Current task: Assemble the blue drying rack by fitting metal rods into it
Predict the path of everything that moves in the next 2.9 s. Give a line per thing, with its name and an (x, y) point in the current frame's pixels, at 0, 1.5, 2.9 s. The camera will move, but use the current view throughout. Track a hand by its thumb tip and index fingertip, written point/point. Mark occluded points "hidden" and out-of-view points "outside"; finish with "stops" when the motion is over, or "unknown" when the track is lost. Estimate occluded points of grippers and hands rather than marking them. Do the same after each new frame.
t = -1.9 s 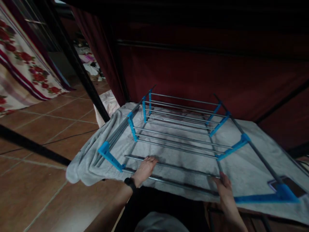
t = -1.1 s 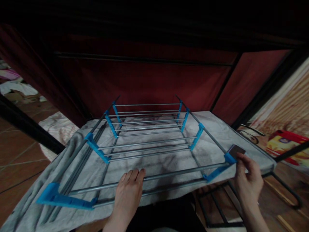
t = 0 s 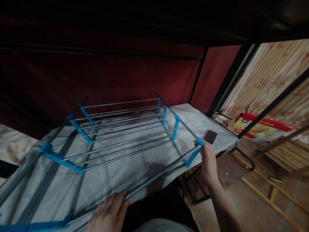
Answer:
silver metal rod: (147, 182) (144, 187) (138, 192)
left hand: (127, 203)/(127, 193) (136, 195)/(135, 192) (137, 196)/(137, 193)
right hand: (206, 146)/(200, 140) (189, 162)/(188, 161) (188, 165)/(188, 161)

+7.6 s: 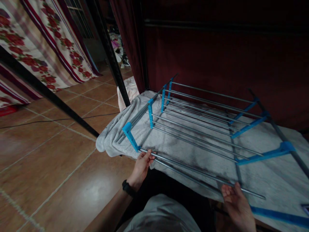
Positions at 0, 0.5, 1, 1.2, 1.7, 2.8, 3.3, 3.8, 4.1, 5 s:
blue and metal drying rack: (194, 135) (194, 135) (194, 135) (194, 135) (194, 135) (194, 135) (194, 135) (194, 135) (194, 135) (198, 130)
silver metal rod: (190, 169) (188, 169) (186, 168) (186, 168) (186, 168) (180, 165) stops
left hand: (152, 150)/(151, 153) (149, 149)/(148, 150) stops

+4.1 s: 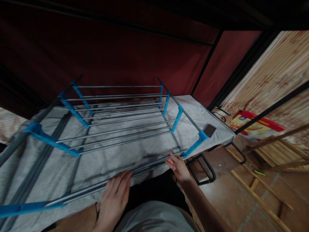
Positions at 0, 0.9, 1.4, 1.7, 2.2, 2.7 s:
silver metal rod: (130, 173) (131, 173) (133, 171) (136, 169) stops
left hand: (130, 185)/(133, 175) (140, 170)/(149, 163) (174, 159)/(176, 154) (185, 153)/(187, 148) (188, 151)/(188, 149) (186, 153)/(187, 154)
right hand: (171, 154)/(173, 158) (187, 151)/(188, 149) (187, 152)/(187, 149) (188, 152)/(187, 149) (188, 152)/(187, 149) (189, 154)/(187, 150)

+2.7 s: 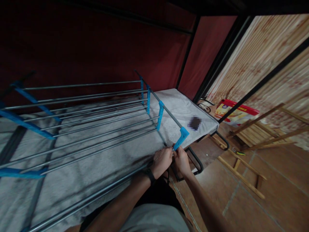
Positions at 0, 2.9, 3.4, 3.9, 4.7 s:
blue and metal drying rack: (108, 135) (110, 130) (109, 132) (102, 133) (108, 128)
silver metal rod: (117, 182) (119, 171) stops
left hand: (172, 152)/(172, 152) outside outside unknown

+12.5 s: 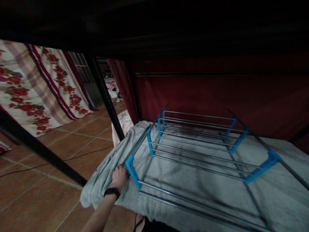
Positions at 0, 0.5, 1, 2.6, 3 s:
silver metal rod: (135, 148) (145, 156) (160, 168) (228, 225) (190, 210)

